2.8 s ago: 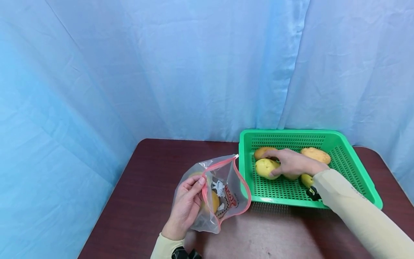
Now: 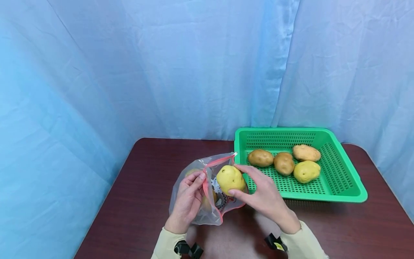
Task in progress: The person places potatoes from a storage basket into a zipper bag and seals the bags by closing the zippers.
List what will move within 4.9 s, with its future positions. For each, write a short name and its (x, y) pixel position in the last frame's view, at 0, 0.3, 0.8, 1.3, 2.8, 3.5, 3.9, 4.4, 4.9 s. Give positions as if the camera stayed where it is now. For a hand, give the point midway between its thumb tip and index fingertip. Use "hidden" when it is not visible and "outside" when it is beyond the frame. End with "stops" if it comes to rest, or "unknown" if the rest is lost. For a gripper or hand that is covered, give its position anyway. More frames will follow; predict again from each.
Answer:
clear zipper bag with pink zip: (207, 191) (207, 190) (206, 190) (212, 189) (208, 183) (217, 193) (207, 181) (215, 190) (215, 191)
yellow potato with dark spots: (231, 181) (226, 180) (221, 180) (219, 189) (208, 172) (219, 183) (207, 179) stops
left hand: (208, 173) (208, 173) (205, 171) (195, 168) (184, 162) (195, 167) (193, 155) (206, 172) (207, 171)
right hand: (234, 179) (228, 179) (223, 179) (240, 175) (222, 151) (253, 172) (243, 174) (248, 177) (267, 166)

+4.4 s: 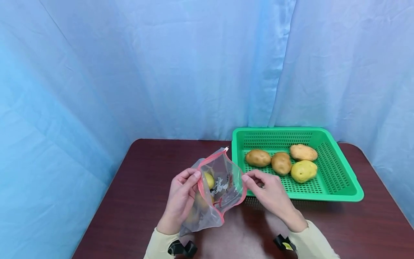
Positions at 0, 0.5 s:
right hand: (246, 177) (264, 166)

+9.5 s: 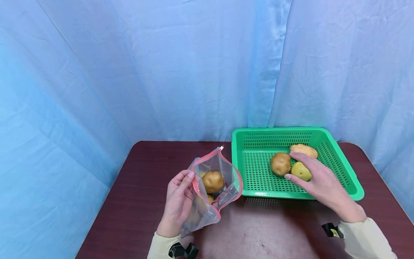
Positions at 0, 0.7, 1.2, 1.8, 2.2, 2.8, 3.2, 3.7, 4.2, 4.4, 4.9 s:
large yellow potato: (303, 171) (303, 171) (303, 171) (302, 172) (301, 172) (302, 172) (304, 169) (303, 169) (298, 170) (294, 170) hidden
right hand: (289, 165) (299, 164) (300, 167) (301, 167) (299, 169) (302, 170) (304, 168) (303, 168) (298, 170) (295, 170) unknown

